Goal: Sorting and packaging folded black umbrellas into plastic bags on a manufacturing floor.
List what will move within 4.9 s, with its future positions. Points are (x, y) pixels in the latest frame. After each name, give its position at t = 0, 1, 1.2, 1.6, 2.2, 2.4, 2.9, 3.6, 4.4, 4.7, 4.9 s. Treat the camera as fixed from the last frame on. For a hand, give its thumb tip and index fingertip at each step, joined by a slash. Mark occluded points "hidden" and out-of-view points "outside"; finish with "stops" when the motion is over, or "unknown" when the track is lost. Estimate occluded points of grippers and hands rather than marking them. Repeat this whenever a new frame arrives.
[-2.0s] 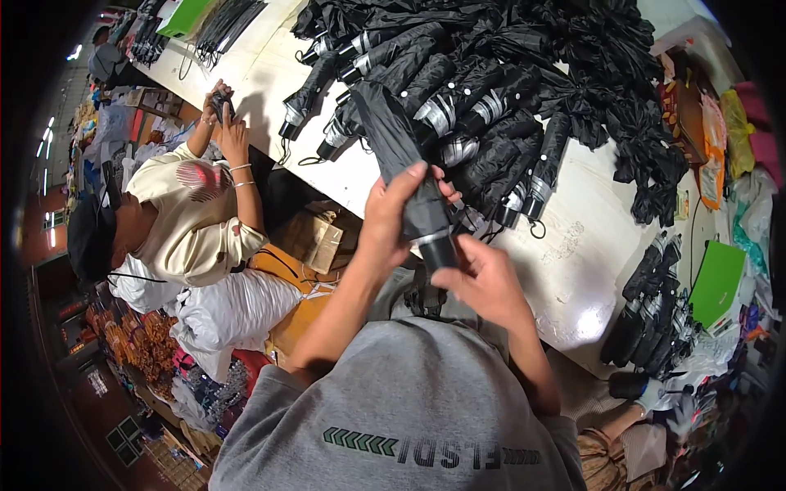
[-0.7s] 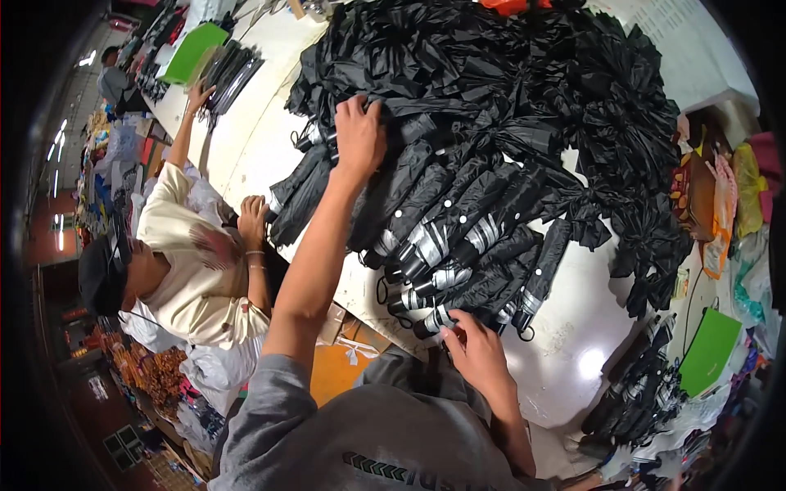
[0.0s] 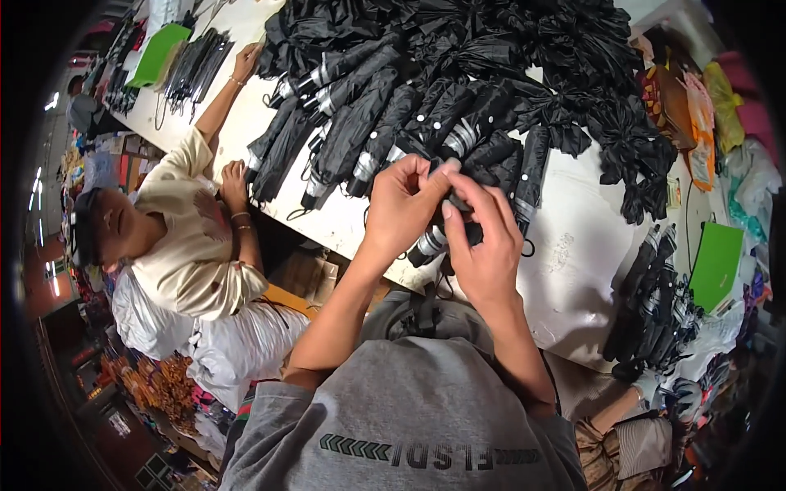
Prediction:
black umbrella sleeve: (442, 178) (431, 264) (434, 265) (426, 242) (450, 239) (456, 247) (424, 224) (316, 158) (347, 195) (346, 197) (352, 184)
folded black umbrella with silver trim: hidden hidden hidden hidden (532, 269) (532, 269) (531, 254) (438, 266) (398, 288) (384, 268) (371, 235)
left hand: (449, 182)/(440, 186) (423, 283)/(417, 241) (429, 298)/(426, 246) (407, 262)/(396, 222) (427, 249)/(427, 226) (438, 249)/(444, 239) (401, 232)/(407, 213) (299, 187)/(302, 168) (374, 302)/(391, 236) (388, 286)/(403, 232) (384, 239)/(392, 216)
right hand: (458, 208)/(464, 178) (440, 277)/(425, 252) (443, 278)/(429, 254) (453, 269)/(447, 252) (480, 262)/(473, 253) (474, 266)/(469, 263) (502, 262)/(509, 287) (484, 331)/(501, 304) (438, 349)/(416, 339) (409, 326)/(405, 299) (415, 314)/(412, 288)

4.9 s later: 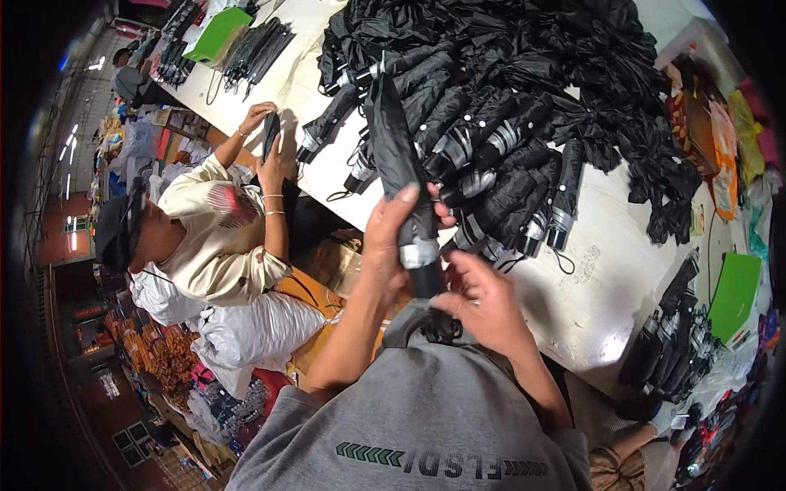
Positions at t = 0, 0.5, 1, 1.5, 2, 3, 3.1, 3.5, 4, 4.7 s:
black umbrella sleeve: (398, 160) (393, 121) (405, 126) (405, 126) (405, 126) (405, 126) (405, 126) (405, 126) hidden hidden
folded black umbrella with silver trim: (410, 209) (388, 133) (401, 131) (401, 131) (401, 131) (401, 131) (401, 131) (401, 131) hidden hidden
black umbrella sleeve: hidden hidden hidden (371, 35) (470, 149) (456, 238) (438, 227) (440, 233) (428, 137) (392, 168)
folded black umbrella with silver trim: (566, 194) (566, 194) (566, 194) (566, 194) (566, 194) (566, 194) (566, 194) (567, 186) (543, 226) (456, 261)
left hand: (424, 209)/(432, 194) (382, 168)/(368, 145) (357, 90)/(350, 76) (353, 46)/(358, 39) (428, 135)/(444, 128) (440, 230)/(441, 238) (419, 228)/(421, 232) (428, 232)/(436, 219) (404, 153)/(415, 143) (365, 163)/(382, 151)
right hand: (442, 290)/(442, 267) (473, 257)/(474, 243) (486, 229)/(488, 218) (494, 211)/(496, 202) (515, 168)/(503, 161) (505, 253)/(506, 233) (528, 244)/(534, 222) (558, 224)/(568, 220) (533, 294)/(548, 271) (494, 310)/(506, 263)

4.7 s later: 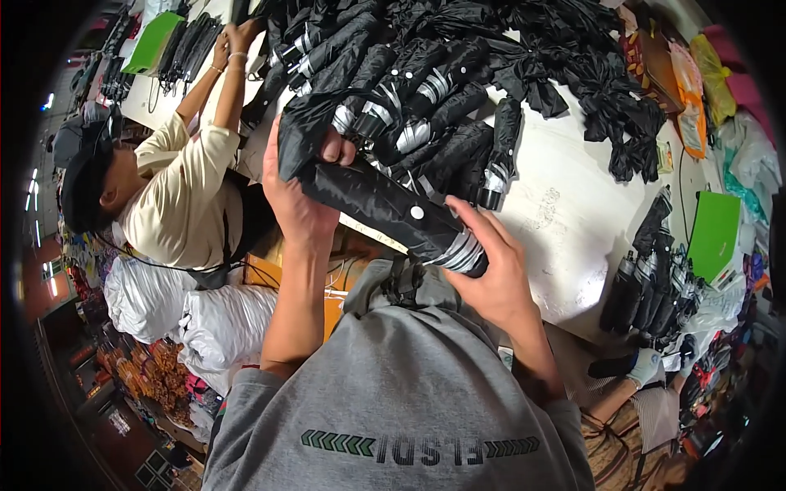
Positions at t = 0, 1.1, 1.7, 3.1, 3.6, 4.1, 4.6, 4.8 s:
black umbrella sleeve: (307, 129) (317, 107) (339, 149) (311, 75) (300, 105) stops
folded black umbrella with silver trim: (391, 215) (390, 189) (365, 191) (313, 88) (297, 110) stops
black umbrella sleeve: hidden hidden hidden hidden hidden (348, 7) (409, 149) (421, 167)
left hand: (279, 129)/(295, 114) (320, 141)/(326, 123) (357, 198)/(377, 148) (321, 126)/(309, 107) (299, 54)/(291, 51) (332, 18)/(333, 26) (365, 85)/(362, 106) (368, 87)/(376, 108)
right hand: (446, 264)/(450, 211) (423, 267)/(440, 233) (403, 240)/(392, 246) (404, 217)/(412, 196) (407, 179)/(415, 165) (420, 154)/(429, 131) (450, 187)/(456, 190) (460, 220)/(474, 236)

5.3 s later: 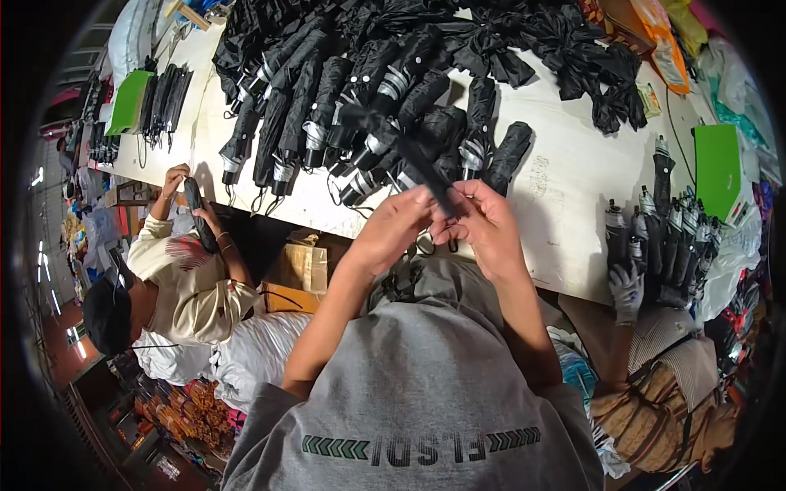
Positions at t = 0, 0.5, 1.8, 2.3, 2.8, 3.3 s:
black umbrella sleeve: (408, 153) (410, 160) (451, 171) (448, 171) (446, 188) (415, 140)
left hand: (418, 182)/(442, 198) (430, 180)/(430, 204) (442, 178)/(437, 194) (437, 185)/(437, 188) (433, 182)/(436, 184) (402, 166)/(409, 156)
right hand: (454, 197)/(442, 195) (468, 195)/(462, 186) (473, 199)/(477, 192) (477, 207)/(476, 187) (471, 199)/(469, 177) (483, 207)/(504, 198)

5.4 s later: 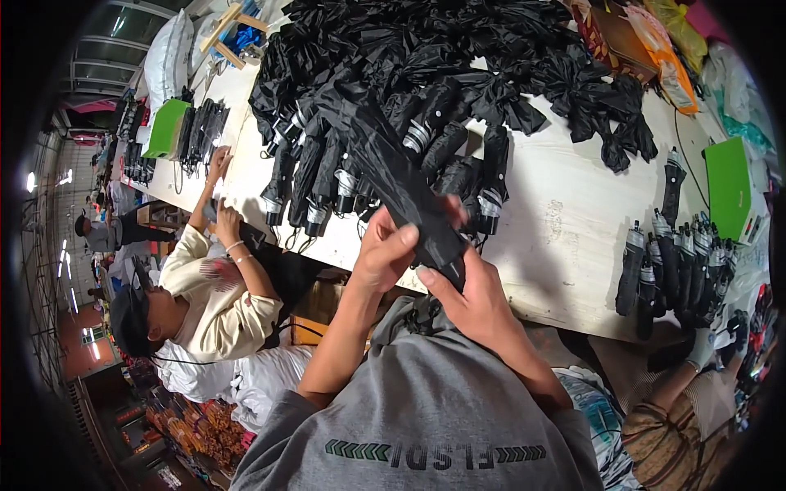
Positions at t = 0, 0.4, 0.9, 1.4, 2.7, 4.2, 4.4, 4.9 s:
black umbrella sleeve: (391, 172) (378, 173) (348, 152) (336, 135) hidden (338, 154) stops
folded black umbrella with silver trim: (411, 203) (397, 195) (353, 163) (335, 145) hidden (335, 161) stops
bundle of black umbrella sleeves: hidden hidden hidden hidden (392, 35) (482, 149) (491, 162) (479, 162)
left hand: (421, 223)/(442, 200) (424, 211)/(439, 206) (381, 198)/(364, 178) (350, 173)/(335, 153) (385, 50)/(385, 31) (391, 203)/(395, 180) (407, 230)/(407, 201) (465, 221)/(466, 204)
right hand: (430, 280)/(439, 258) (433, 275)/(443, 276) (415, 273)/(419, 282) (438, 254)/(443, 257) (476, 217)/(477, 222) (491, 194)/(504, 171) (500, 210)/(521, 180) (469, 248)/(479, 208)

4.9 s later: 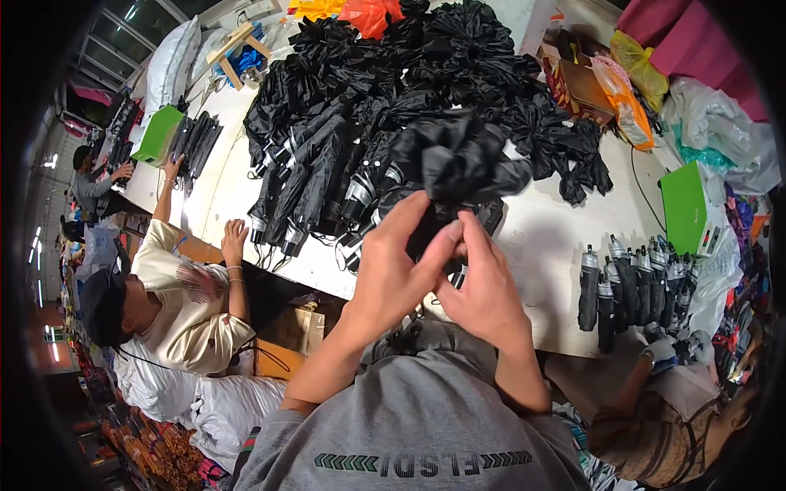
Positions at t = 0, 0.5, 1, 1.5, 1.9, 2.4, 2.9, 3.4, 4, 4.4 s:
bundle of black umbrella sleeves: (452, 184) (447, 214) (470, 211) (437, 209) (403, 240) (406, 230) (419, 222) (404, 163) (441, 73) (441, 73)
black umbrella sleeve: hidden hidden hidden hidden hidden hidden hidden hidden (386, 89) (431, 138)
left hand: (439, 231)/(440, 217) (416, 230)/(415, 216) (426, 230)/(431, 215) (414, 230)/(420, 224) (419, 250)/(424, 244) (417, 253)/(417, 248) (439, 227)/(438, 227) (408, 162)/(410, 164) (380, 44)/(375, 43) (387, 105)/(387, 112)
right hand: (441, 256)/(450, 222) (438, 237)/(439, 211) (446, 235)/(463, 213) (445, 234)/(444, 213) (451, 249)/(447, 242) (455, 250)/(453, 245) (476, 225)/(473, 224) (453, 175)/(451, 176) (475, 189)/(470, 181) (496, 186)/(493, 174)

